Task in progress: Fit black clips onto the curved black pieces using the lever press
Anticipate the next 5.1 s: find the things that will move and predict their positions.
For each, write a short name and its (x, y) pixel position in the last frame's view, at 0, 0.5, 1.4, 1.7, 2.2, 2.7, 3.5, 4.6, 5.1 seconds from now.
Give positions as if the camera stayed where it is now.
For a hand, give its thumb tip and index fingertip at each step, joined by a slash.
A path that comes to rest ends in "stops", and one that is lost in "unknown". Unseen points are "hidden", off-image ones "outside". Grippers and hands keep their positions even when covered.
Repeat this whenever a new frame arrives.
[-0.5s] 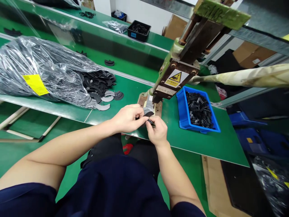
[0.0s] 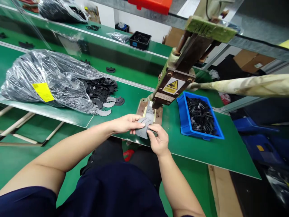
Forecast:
press lever handle: (248, 86) (248, 86) (248, 86) (248, 86) (248, 86) (248, 86) (248, 86) (254, 107) (193, 116)
curved black pieces joined with clip: (144, 127) (141, 78) (136, 78) stops
small black clip: hidden hidden hidden hidden hidden (200, 122) (155, 133) (150, 110) (149, 110)
left hand: (147, 123)/(142, 123) (141, 80)/(139, 82) (118, 118)/(115, 108) (123, 116)/(120, 106) (120, 117)/(119, 109) (120, 118)/(119, 110) (151, 137)/(156, 129) (146, 112)/(150, 112) (143, 111)/(146, 109)
right hand: (149, 131)/(148, 127) (168, 143)/(168, 138) (196, 121)/(200, 118) (201, 121)/(201, 121) (205, 123)/(206, 121) (198, 120)/(201, 121) (163, 139)/(163, 135) outside/(256, 113) (181, 143)/(180, 145)

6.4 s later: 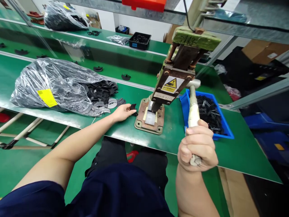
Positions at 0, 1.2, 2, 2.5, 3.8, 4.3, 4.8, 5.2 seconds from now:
press lever handle: (194, 116) (195, 115) (193, 115) (193, 114) (192, 114) (193, 111) (224, 99) (277, 78)
curved black piece: (133, 108) (149, 111) (150, 111) (150, 111) (150, 111) (150, 111) (150, 110) (146, 112)
curved black piece: hidden hidden (120, 102) (129, 106) (146, 106) (145, 106) (145, 109) (141, 112)
left hand: (136, 110)/(133, 111) (155, 111)/(152, 109) (118, 105)/(119, 98) (127, 108)/(126, 107) (150, 109)/(144, 108) (150, 110)/(145, 109) (150, 109)/(146, 110) (147, 109)/(141, 111)

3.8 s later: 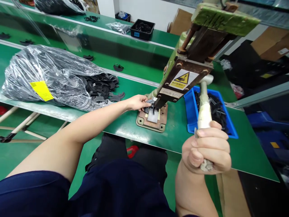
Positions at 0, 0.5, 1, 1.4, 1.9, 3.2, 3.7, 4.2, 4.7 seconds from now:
press lever handle: (205, 115) (206, 112) (253, 99) outside stops
curved black piece: (154, 109) (154, 109) (154, 108) (150, 110) (152, 138) (142, 111) (140, 71) stops
curved black piece: (149, 102) (149, 103) (148, 106) (144, 109) (144, 130) (142, 111) (140, 71) stops
left hand: (153, 106)/(146, 105) (153, 107)/(148, 106) (153, 106)/(148, 106) (151, 106)/(144, 108) (155, 127)/(145, 127) (146, 106)/(140, 111) (146, 80)/(144, 80) (119, 115)/(118, 105) (129, 112)/(126, 102)

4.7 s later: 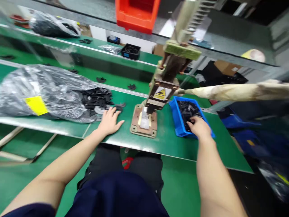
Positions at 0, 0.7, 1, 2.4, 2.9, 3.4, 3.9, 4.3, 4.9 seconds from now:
press lever handle: (237, 92) (237, 92) (237, 92) (237, 92) (208, 111) (183, 117) (181, 118) stops
small black clip: hidden hidden (198, 119) (140, 117) (145, 116) (146, 116) hidden hidden hidden
curved black piece: hidden hidden hidden (125, 104) (125, 104) (125, 104) (126, 102) (129, 97) (134, 111)
left hand: (122, 121)/(119, 112) (115, 125)/(112, 115) (119, 123)/(117, 115) (137, 119)/(138, 118) (142, 117)/(144, 117) (141, 115)/(143, 115) (127, 106)/(125, 101) (131, 102)/(129, 101) (137, 105)/(136, 111)
right hand: (188, 123)/(190, 121) (190, 119)/(193, 121) (196, 117)/(200, 119) (187, 120)/(188, 113) (224, 121)/(211, 122) (174, 143)/(176, 147) (175, 143)/(176, 147) (175, 145)/(175, 147) (175, 146)/(174, 147)

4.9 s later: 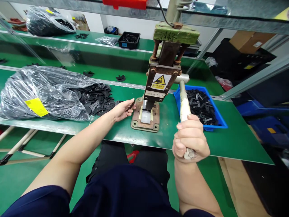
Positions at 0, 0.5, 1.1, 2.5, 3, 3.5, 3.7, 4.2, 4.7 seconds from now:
curved black piece: (132, 105) (137, 107) (144, 109) stops
curved black piece: hidden hidden hidden (120, 104) (127, 104) (131, 98) (136, 104) (141, 105) (141, 106)
left hand: (136, 99)/(135, 105) (141, 107)/(135, 108) (150, 110)/(145, 108) (119, 107)/(120, 100) (125, 106)/(128, 101) (131, 99)/(128, 103) (139, 107)/(134, 107) (145, 107)/(140, 109) (146, 108)/(139, 107)

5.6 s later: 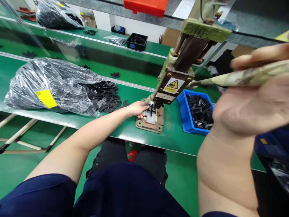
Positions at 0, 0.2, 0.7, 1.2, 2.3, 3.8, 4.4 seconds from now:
press lever handle: (235, 91) (252, 82) (256, 81) stops
small black clip: hidden hidden (154, 122) (158, 128) hidden hidden hidden
curved black piece: (151, 110) (151, 110) (153, 121) (157, 129) (147, 114) (136, 80) (136, 80)
curved black piece: (147, 109) (146, 109) (146, 119) (149, 125) (147, 114) (136, 80) (136, 80)
left hand: (151, 107)/(147, 110) (151, 107)/(148, 110) (152, 116)/(145, 119) (159, 123)/(150, 125) (147, 110)/(140, 114) (131, 116)/(131, 112) (130, 115)/(129, 112)

